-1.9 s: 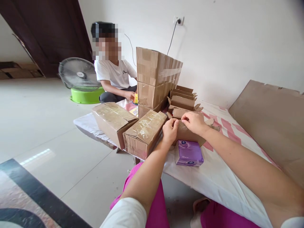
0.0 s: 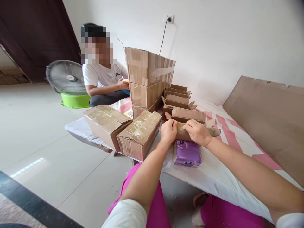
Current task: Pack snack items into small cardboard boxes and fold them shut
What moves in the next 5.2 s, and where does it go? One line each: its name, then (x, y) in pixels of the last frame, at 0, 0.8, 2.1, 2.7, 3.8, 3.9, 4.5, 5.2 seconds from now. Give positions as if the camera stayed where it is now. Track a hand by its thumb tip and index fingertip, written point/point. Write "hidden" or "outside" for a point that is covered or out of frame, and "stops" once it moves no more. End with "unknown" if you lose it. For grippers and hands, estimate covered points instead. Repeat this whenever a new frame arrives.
small open cardboard box: (188, 127) (190, 128) (190, 128) (192, 128) (192, 129) (191, 128) (195, 131) (195, 137)
left hand: (175, 122)/(177, 125) (177, 123)/(178, 126) (173, 120)/(174, 123) (174, 121)/(175, 123) (178, 123)/(178, 125) (178, 123)/(178, 129) (186, 141)/(187, 140) (184, 131)/(187, 127)
right hand: (186, 128)/(183, 131) (192, 132)/(188, 135) (234, 136)/(238, 139) (218, 140)/(217, 140) (211, 127)/(210, 128) (214, 121)/(214, 123) (202, 119)/(199, 108) (208, 142)/(207, 138)

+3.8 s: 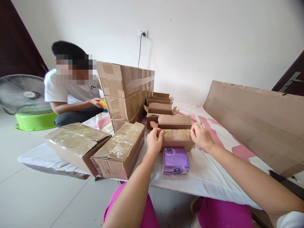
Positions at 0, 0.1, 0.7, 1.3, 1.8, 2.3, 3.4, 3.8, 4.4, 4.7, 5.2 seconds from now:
small open cardboard box: (175, 134) (175, 134) (179, 135) (179, 142) (181, 143) (181, 142) (180, 142) (184, 138) (182, 141) stops
left hand: (161, 130)/(162, 133) (161, 131)/(163, 136) (172, 148)/(172, 146) (168, 138)/(171, 133) (169, 139)/(173, 136) (167, 138)/(172, 136) (164, 136)/(172, 134) (165, 136)/(171, 133) (167, 136)/(173, 134) stops
right hand: (193, 129)/(192, 131) (194, 124)/(195, 126) (184, 123)/(180, 113) (191, 144)/(190, 141) (178, 139)/(175, 135) (176, 139)/(174, 137) (175, 135)/(175, 136) (173, 145)/(173, 147) (178, 141)/(181, 140) (174, 133)/(174, 133) (175, 134)/(174, 134)

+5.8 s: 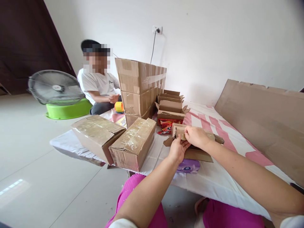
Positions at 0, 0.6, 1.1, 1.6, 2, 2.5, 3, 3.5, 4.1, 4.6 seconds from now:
small open cardboard box: (193, 142) (194, 141) (193, 139) (191, 140) (190, 140) (192, 141) (189, 130) (177, 112) stops
purple tissue pack: (189, 166) (189, 166) (189, 166) (189, 166) (189, 166) (189, 166) (189, 166) (186, 160) (211, 147) (200, 163)
left hand: (179, 134)/(185, 134) (180, 134)/(186, 134) (178, 134)/(183, 134) (177, 134)/(182, 134) (177, 133)/(183, 132) (193, 151)/(191, 139) (198, 148)/(201, 142) (183, 150)/(178, 147) (204, 157)/(198, 143) (198, 168)/(186, 154)
right hand: (186, 132)/(186, 133) (188, 134)/(188, 135) (194, 152)/(192, 154) (206, 158)/(207, 159) (211, 152)/(212, 157) (208, 163)/(206, 153) (208, 138)/(205, 138) (205, 137)/(206, 135) (218, 153)/(216, 148) (210, 167)/(207, 161)

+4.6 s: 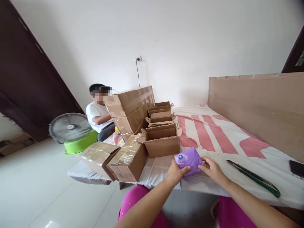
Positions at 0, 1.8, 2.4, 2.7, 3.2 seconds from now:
purple tissue pack: (189, 161) (162, 133) (160, 130) stops
left hand: (188, 166)/(178, 157) (162, 133)/(159, 131) (174, 141)/(171, 139) (186, 167)/(185, 154) (200, 189)/(196, 182)
right hand: (198, 164)/(197, 159) (178, 166)/(180, 171) (193, 150)/(183, 155) (194, 149)/(181, 155) (199, 193)/(199, 185)

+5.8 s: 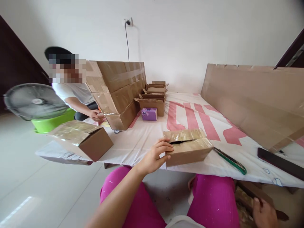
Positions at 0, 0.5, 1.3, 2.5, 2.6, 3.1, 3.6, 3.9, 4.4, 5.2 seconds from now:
small taped cardboard box: (187, 147) (190, 145) (187, 147) (191, 145) (191, 145) (190, 147) (194, 147) (198, 149) (189, 145) (175, 143)
green utility knife: (230, 161) (231, 161) (183, 133) (230, 136) (231, 136) (233, 149) (224, 159) stops
left hand: (170, 155)/(175, 151) (171, 152)/(174, 144) (170, 151)/(174, 145) (174, 151)/(174, 145) (174, 151)/(174, 144) (169, 152)/(176, 150) (163, 147)/(167, 142) (162, 142)/(162, 139) (175, 155)/(169, 137) (159, 145)/(153, 134)
right hand: (256, 195)/(251, 191) (230, 162)/(232, 157) (192, 133)/(182, 132) (238, 136)/(226, 133) (237, 138)/(226, 133) (232, 153)/(229, 143) (223, 153)/(221, 149) (218, 154)/(219, 141) (210, 152)/(211, 139) (201, 151)/(206, 140)

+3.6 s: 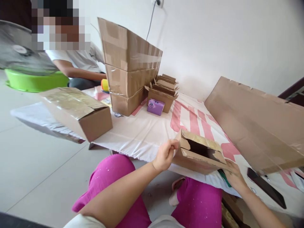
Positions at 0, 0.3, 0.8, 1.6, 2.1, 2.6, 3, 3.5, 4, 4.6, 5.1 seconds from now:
small taped cardboard box: (199, 153) (200, 156) (197, 151) (184, 145) (184, 145) (190, 152) (191, 152) (191, 153) (193, 153) (194, 154) (194, 157)
left hand: (173, 146)/(179, 142) (168, 140)/(169, 137) (183, 158)/(180, 138) (169, 143)/(163, 130) (171, 145)/(165, 131) (176, 152)/(173, 136) (177, 152)/(174, 137) (177, 153)/(174, 138) (179, 156)/(176, 141) (178, 157)/(177, 142) (177, 150)/(177, 145)
right hand: (223, 165)/(220, 161) (222, 166)/(223, 153) (217, 163)/(218, 150) (211, 160)/(217, 151) (228, 159)/(230, 156) (268, 196)/(274, 192) (264, 202)/(260, 192) (249, 178)/(249, 173) (208, 155)/(213, 142) (198, 139)/(192, 141) (196, 141)/(195, 144)

